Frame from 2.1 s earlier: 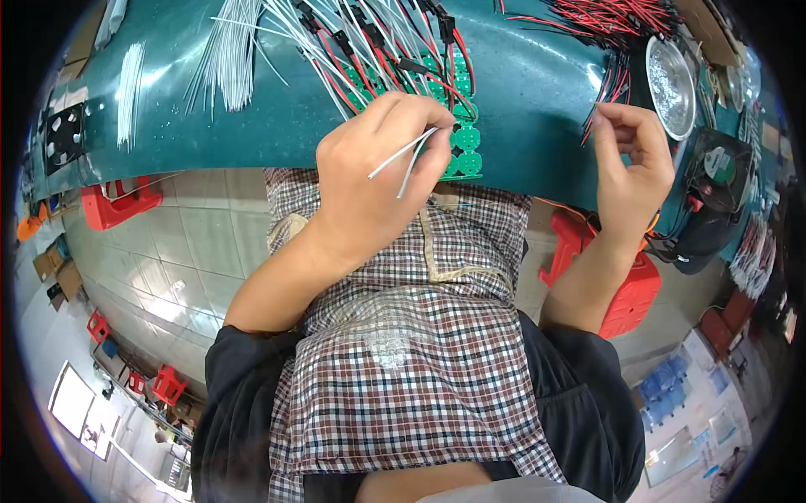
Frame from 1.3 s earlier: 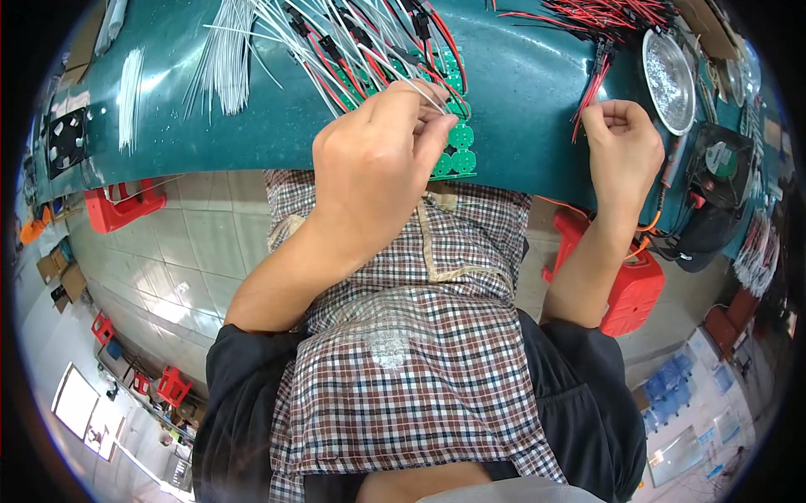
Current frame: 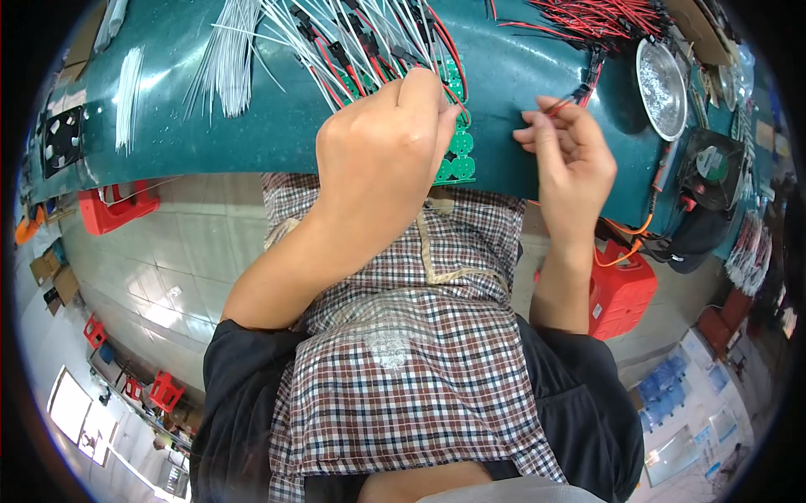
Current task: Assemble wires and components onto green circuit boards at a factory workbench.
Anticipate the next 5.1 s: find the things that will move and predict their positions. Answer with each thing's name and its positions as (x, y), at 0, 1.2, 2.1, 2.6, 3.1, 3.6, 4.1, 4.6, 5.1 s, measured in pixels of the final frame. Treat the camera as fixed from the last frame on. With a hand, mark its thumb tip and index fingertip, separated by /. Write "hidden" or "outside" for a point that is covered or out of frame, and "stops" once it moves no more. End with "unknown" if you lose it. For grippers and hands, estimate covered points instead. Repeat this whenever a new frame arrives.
pair of white wires: hidden (181, 83) hidden hidden (185, 84) (226, 141) (288, 179) (291, 180) (301, 183)
red-black wire with connector: (558, 104) (409, 194) (396, 185) (388, 163) (352, 123) stops
red-black wire with connector: hidden hidden hidden hidden hidden (590, 106) (584, 88) (582, 95) (588, 99)
left hand: (451, 117)/(426, 113) (182, 66)/(171, 74) (208, 64)/(200, 74) (208, 65)/(199, 75) (186, 77)/(194, 71) (287, 134)/(282, 126) (352, 167)/(349, 155) stops
right hand: (539, 118)/(539, 103) (425, 173)/(427, 162) (420, 174)/(424, 167) (407, 165)/(412, 155) (394, 164)/(401, 160) (590, 97)/(609, 106) (582, 86)/(587, 89) (579, 89)/(584, 96) (587, 94)/(589, 100)

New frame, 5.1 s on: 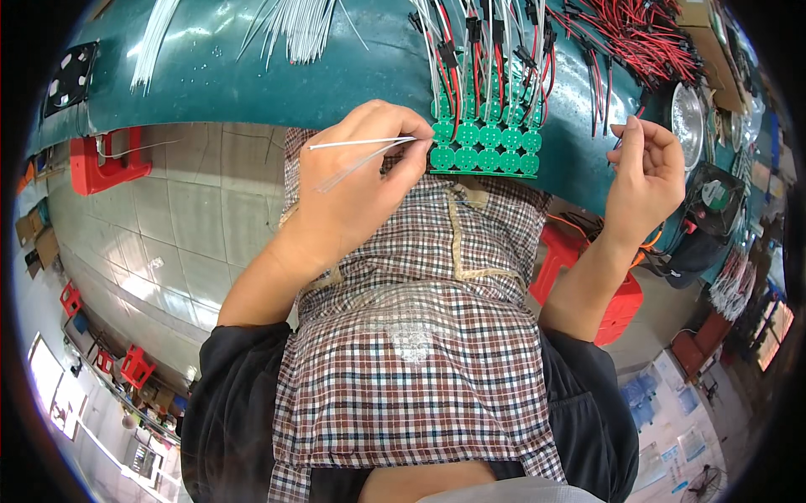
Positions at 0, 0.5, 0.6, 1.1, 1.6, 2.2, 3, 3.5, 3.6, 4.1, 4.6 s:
pair of white wires: (368, 147) (402, 113) (414, 81) (415, 72) (436, 68) stops
pair of white wires: hidden hidden hidden hidden hidden hidden hidden (203, 39) (248, 24) (221, 6) (308, 95)
red-black wire with connector: (631, 123) (616, 125) (611, 125) (540, 178) (518, 175) (513, 180) (495, 140) (470, 112) (477, 111) (461, 113) (461, 113)
red-black wire with connector: hidden hidden hidden hidden hidden hidden hidden hidden hidden (606, 88) (624, 81)
left hand: (420, 142)/(419, 133) (434, 144)/(425, 133) (436, 142)/(421, 130) (434, 144)/(414, 124) (413, 131)/(398, 112) (174, 28)/(157, 36) (171, 31)/(157, 42) (204, 15)/(197, 22) (263, 1)/(249, 13) (228, 10)/(219, 19) (348, 93)/(348, 84)
right hand: (631, 119)/(631, 125) (615, 127)/(620, 122) (597, 129)/(600, 126) (508, 160)/(521, 153) (494, 162)/(508, 153) (492, 164)/(506, 158) (487, 152)/(499, 145) (483, 144)/(491, 145) (489, 143)/(496, 144) (606, 111)/(615, 110) (622, 87)/(626, 89)

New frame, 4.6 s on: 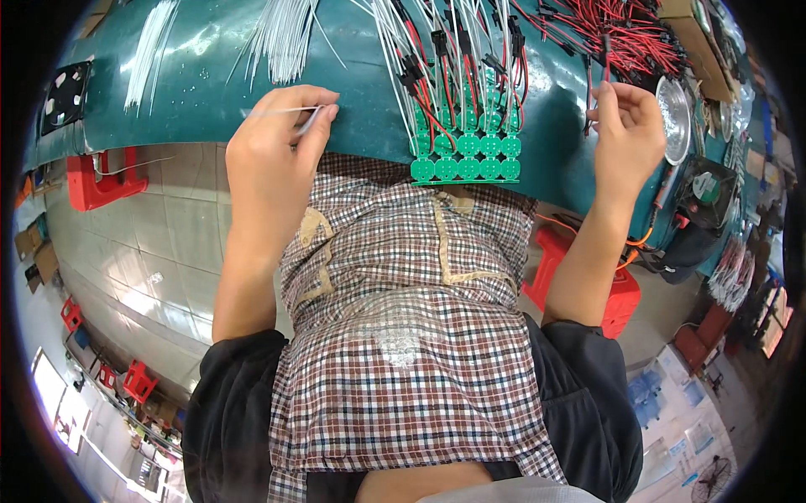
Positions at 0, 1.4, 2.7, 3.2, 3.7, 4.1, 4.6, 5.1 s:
pair of white wires: (290, 113) (372, 192) hidden hidden hidden hidden hidden hidden
pair of white wires: hidden hidden hidden hidden hidden hidden (241, 39) (267, 80)
red-black wire with connector: (604, 78) (625, 110) (523, 171) (521, 176) (522, 166) (506, 165) (482, 118) (479, 113)
left hand: (328, 110)/(327, 101) (418, 162)/(418, 154) (325, 76)/(307, 73) (152, 57)/(139, 66) (151, 61)/(140, 70) (210, 39)/(198, 41) (244, 27)/(234, 34) (305, 88)/(304, 82)
right hand: (603, 84)/(607, 86) (618, 114)/(623, 110) (495, 160)/(500, 153) (496, 164)/(504, 157) (493, 159)/(502, 155) (486, 158)/(496, 152) (479, 148)/(490, 144) (499, 153)/(499, 147)

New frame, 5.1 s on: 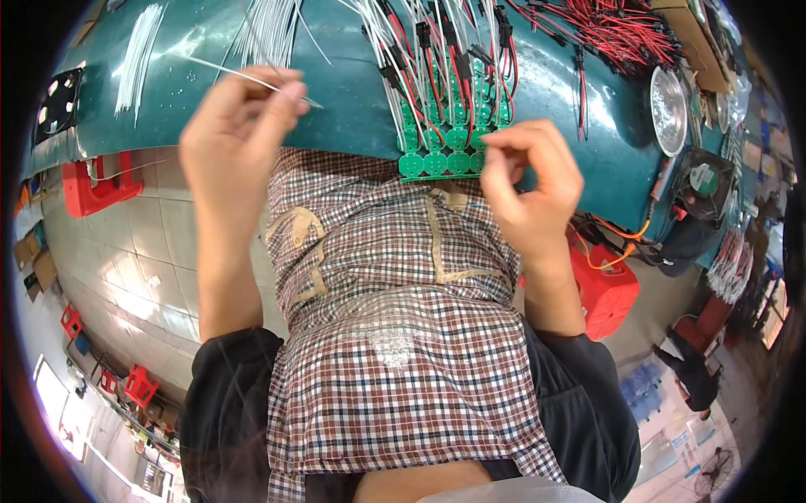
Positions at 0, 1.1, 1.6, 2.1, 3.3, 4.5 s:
pair of white wires: (254, 79) (389, 185) (389, 185) (393, 189) (395, 182) (452, 76)
red-black wire with connector: (582, 94) (596, 94) (595, 95) hidden hidden (538, 183)
left hand: (293, 86)/(292, 80) (424, 153)/(427, 147) (422, 153)/(428, 148) (426, 157)/(433, 149) (425, 151)/(425, 145) (446, 141)/(432, 138)
right hand: (492, 147)/(491, 140) (593, 104)/(596, 109) (592, 105)/(594, 109) unknown

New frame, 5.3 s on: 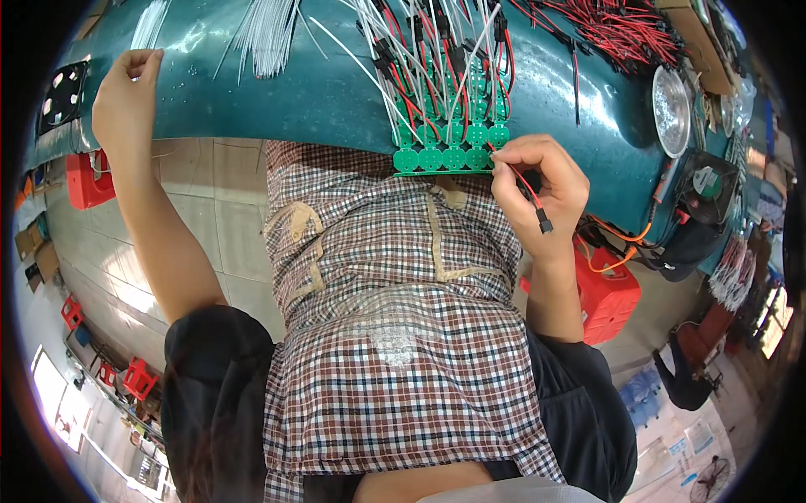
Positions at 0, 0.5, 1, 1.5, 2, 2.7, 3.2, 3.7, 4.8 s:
pair of white wires: hidden hidden (153, 45) (234, 26) (210, 28) (351, 183) (405, 184) (412, 187) (440, 90)
red-black wire with connector: (525, 185) (525, 181) (531, 141) (502, 102) (497, 98) stops
red-black wire with connector: (576, 80) (576, 80) (576, 80) (576, 80) (576, 80) (579, 67) (606, 97) (602, 96) (608, 118)
left hand: (162, 48)/(149, 59) (149, 64)/(140, 73) (145, 56)/(135, 65) (237, 28)/(225, 37) (221, 26)/(221, 29) (406, 147)/(407, 134) (445, 150)/(451, 143) (451, 155)/(458, 148) (461, 144)/(446, 140)
right hand: (505, 163)/(506, 156) (506, 159)/(508, 156) (500, 149)/(508, 144) (491, 143)/(503, 137) (515, 132)/(526, 135) (579, 81)/(586, 87) (602, 106)/(602, 111) (597, 106)/(597, 111) (581, 121)/(583, 119)

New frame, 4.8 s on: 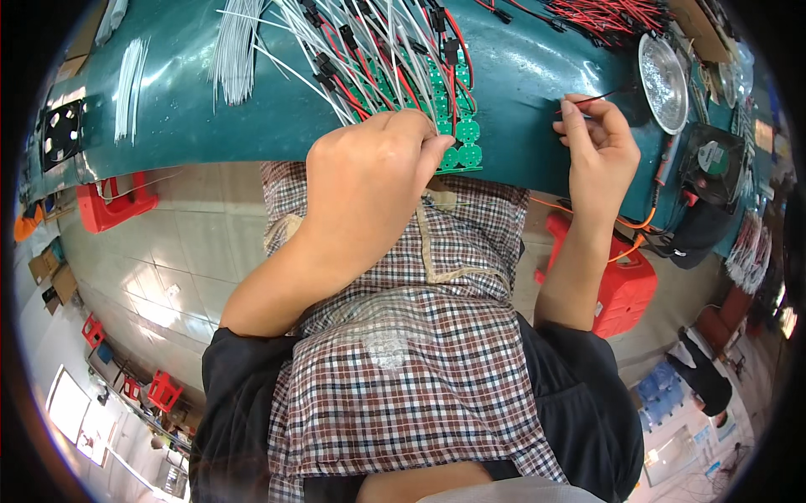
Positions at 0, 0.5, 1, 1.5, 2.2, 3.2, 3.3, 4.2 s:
pair of white wires: hidden hidden hidden hidden (177, 49) (223, 44) (210, 38) (321, 166)
red-black wire with connector: (597, 98) (539, 167) (531, 174) (527, 169) (477, 99) (481, 105) stops
red-black wire with connector: hidden hidden hidden hidden hidden (576, 86) (597, 105) (585, 108)
left hand: (438, 143)/(421, 141) (442, 138)/(422, 138) (200, 69)/(190, 74) (139, 101)/(131, 110) (171, 65)/(163, 72) (217, 55)/(208, 63) (208, 55)/(203, 62) (392, 147)/(395, 139)
right hand: (568, 104)/(571, 102) (499, 147)/(504, 140) (501, 156)/(506, 149) (503, 153)/(507, 145) (493, 138)/(499, 132) (589, 84)/(598, 79) (603, 98)/(611, 96) (550, 108)/(559, 100)

